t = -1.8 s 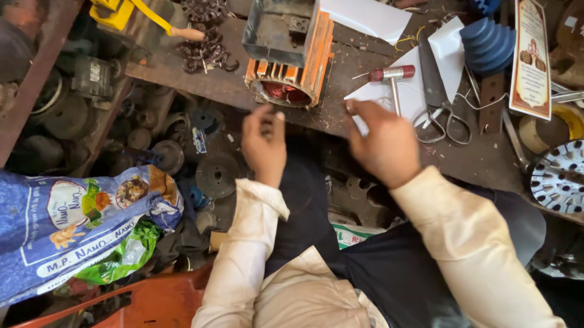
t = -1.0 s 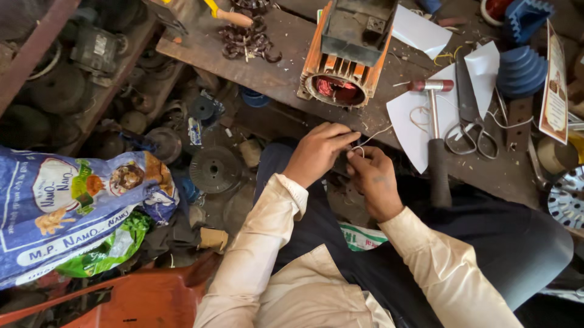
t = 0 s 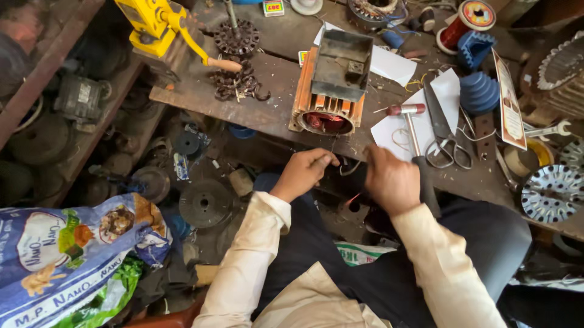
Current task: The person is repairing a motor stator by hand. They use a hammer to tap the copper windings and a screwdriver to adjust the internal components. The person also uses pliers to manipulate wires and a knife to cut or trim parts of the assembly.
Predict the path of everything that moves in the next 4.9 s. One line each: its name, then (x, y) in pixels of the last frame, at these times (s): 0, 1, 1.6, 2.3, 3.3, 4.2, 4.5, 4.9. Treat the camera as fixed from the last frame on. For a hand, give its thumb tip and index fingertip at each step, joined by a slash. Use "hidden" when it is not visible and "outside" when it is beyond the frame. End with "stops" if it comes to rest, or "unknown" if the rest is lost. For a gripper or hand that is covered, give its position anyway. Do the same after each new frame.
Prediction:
white lacing string: (349, 169) (344, 169) (359, 173) (362, 176) hidden hidden hidden hidden
left hand: (331, 154)/(337, 155) (336, 158)/(342, 160) (341, 144)/(338, 136) (318, 136)/(324, 125) (328, 124)/(324, 118) (347, 120)/(346, 112) (347, 123)/(345, 116) (345, 122)/(349, 114)
right hand: (367, 165)/(367, 165) (358, 158)/(357, 156) (368, 171)/(365, 168) (366, 172)/(363, 168) (365, 174)/(363, 169) stops

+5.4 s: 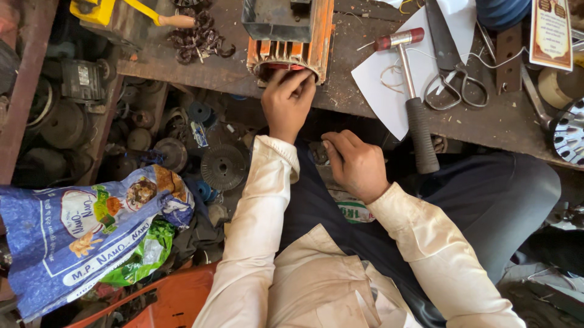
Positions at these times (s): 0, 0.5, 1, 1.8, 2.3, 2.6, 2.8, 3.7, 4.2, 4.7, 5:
orange motor stator with copper windings: (290, 38) (290, 38) (287, 38) (274, 32) (279, 15) (281, 7) outside (374, 9) (356, 15) (358, 14) (361, 29)
left hand: (310, 79)/(307, 71) (266, 89)/(250, 85) (274, 62)/(263, 55) (263, 37)/outside unknown
right hand: (327, 143)/(325, 138) (327, 144)/(325, 137) (333, 145)/(332, 140) (332, 149)/(330, 142) (331, 147)/(330, 141) (329, 147)/(328, 141) (329, 145)/(328, 138) (381, 28)/outside (371, 7)/outside (377, 1)/outside (374, 56)/(435, 5)

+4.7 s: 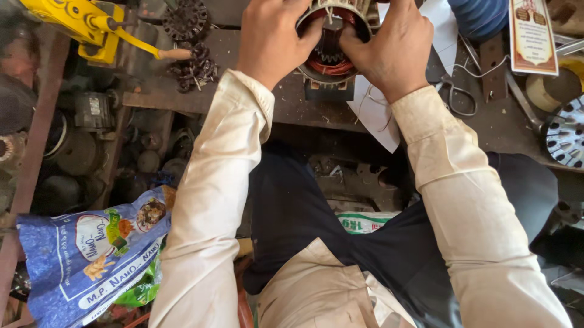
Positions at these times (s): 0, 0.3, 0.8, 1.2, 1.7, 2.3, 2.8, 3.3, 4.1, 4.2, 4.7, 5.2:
orange motor stator with copper windings: (332, 41) (334, 58) (339, 88) (336, 65) stops
white lacing string: hidden hidden (368, 136) (364, 155) (361, 177) (359, 180) (360, 157) (362, 167) (365, 183) hidden hidden hidden
left hand: (322, 17)/outside (312, 67)/(310, 33) (329, 100)/(325, 70) (347, 176)/(357, 167) (344, 155)/(359, 152) (347, 151)/(359, 147) (335, 140)/(354, 139) (335, 141)/(350, 139) (345, 140)/(353, 138) (343, 134)/(353, 132) (349, 137)/(357, 132) (353, 141)/(360, 135)
right hand: (351, 26)/outside (352, 79)/(404, 28) (363, 161)/(367, 155) (369, 192)/(366, 189) (378, 154)/(378, 155) (382, 151)/(376, 146) (360, 165)/(356, 163) (355, 157)/(355, 155) (369, 137)/(370, 135) (359, 144)/(360, 142) (367, 134)/(375, 134) (359, 139)/(359, 137)

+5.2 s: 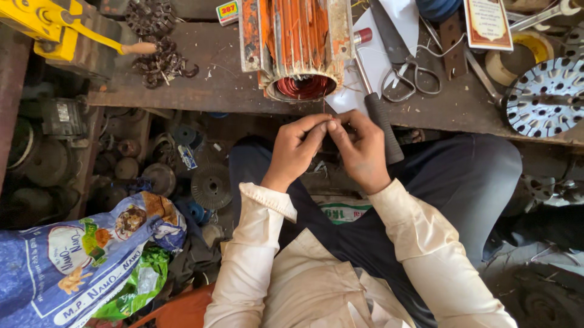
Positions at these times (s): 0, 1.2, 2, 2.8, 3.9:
left hand: (325, 128)/(332, 122) (330, 126)/(325, 119) (312, 116)/(312, 99) (320, 101)/(314, 90) (317, 98)/(309, 93)
right hand: (330, 125)/(330, 123) (337, 123)/(338, 120) (345, 132)/(344, 122) (343, 131)/(341, 124) (346, 131)/(340, 127)

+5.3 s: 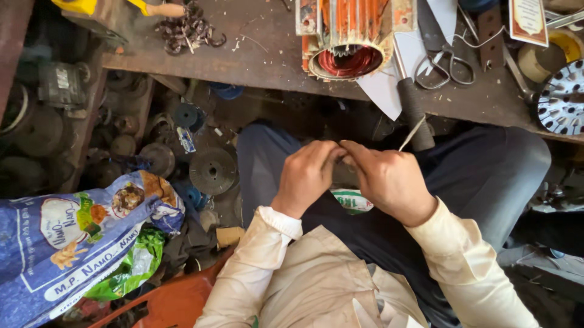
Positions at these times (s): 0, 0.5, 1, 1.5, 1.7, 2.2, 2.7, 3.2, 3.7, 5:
orange motor stator with copper windings: (352, 33) (352, 33) (352, 24) (355, 26) (358, 27) (356, 28) (355, 33) (351, 21) stops
white lacing string: (411, 135) (405, 126) hidden hidden hidden hidden hidden hidden (369, 70) (349, 93)
left hand: (338, 150)/(335, 149) (335, 134)/(321, 147) (314, 115)/(316, 128) (320, 116)/(319, 128) (320, 118)/(319, 129) (321, 117)/(319, 129) (335, 98)/(324, 90) (333, 77)/(330, 72) (366, 152)/(364, 154) (335, 129)/(337, 129)
right hand: (348, 160)/(344, 140) (350, 149)/(347, 134) (361, 73)/(358, 52) (356, 69)/(358, 69) (358, 67)/(358, 65) (355, 67)/(354, 62) (355, 71)/(354, 70) (362, 65)/(357, 60) (374, 85)/(378, 76) (361, 110)/(350, 96)

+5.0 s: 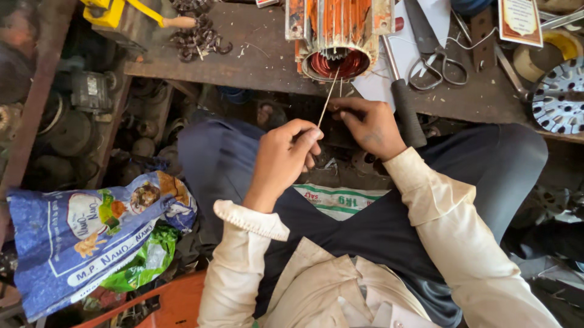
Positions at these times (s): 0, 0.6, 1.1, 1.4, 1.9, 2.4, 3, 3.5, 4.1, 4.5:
white lacing string: (328, 100) (312, 131) (337, 95) (335, 97) (325, 96) (323, 100) (321, 103) (321, 102) (329, 94) (334, 91)
left hand: (315, 132)/(318, 132) (323, 94)/(327, 87) (321, 94)/(321, 85) (326, 97)/(327, 89) (317, 97)/(317, 89) (308, 99)/(307, 92) (307, 101)/(304, 95) (310, 100)/(307, 94) (325, 107)/(326, 99) (332, 105)/(328, 102)
right hand: (344, 116)/(333, 103) (307, 179)/(296, 165) (360, 90)/(364, 71) (351, 93)/(346, 74) (338, 90)/(339, 83) (339, 90)/(343, 94) (337, 89)/(329, 82) (341, 89)/(341, 92) (334, 109)/(338, 104) (341, 115)/(346, 111)

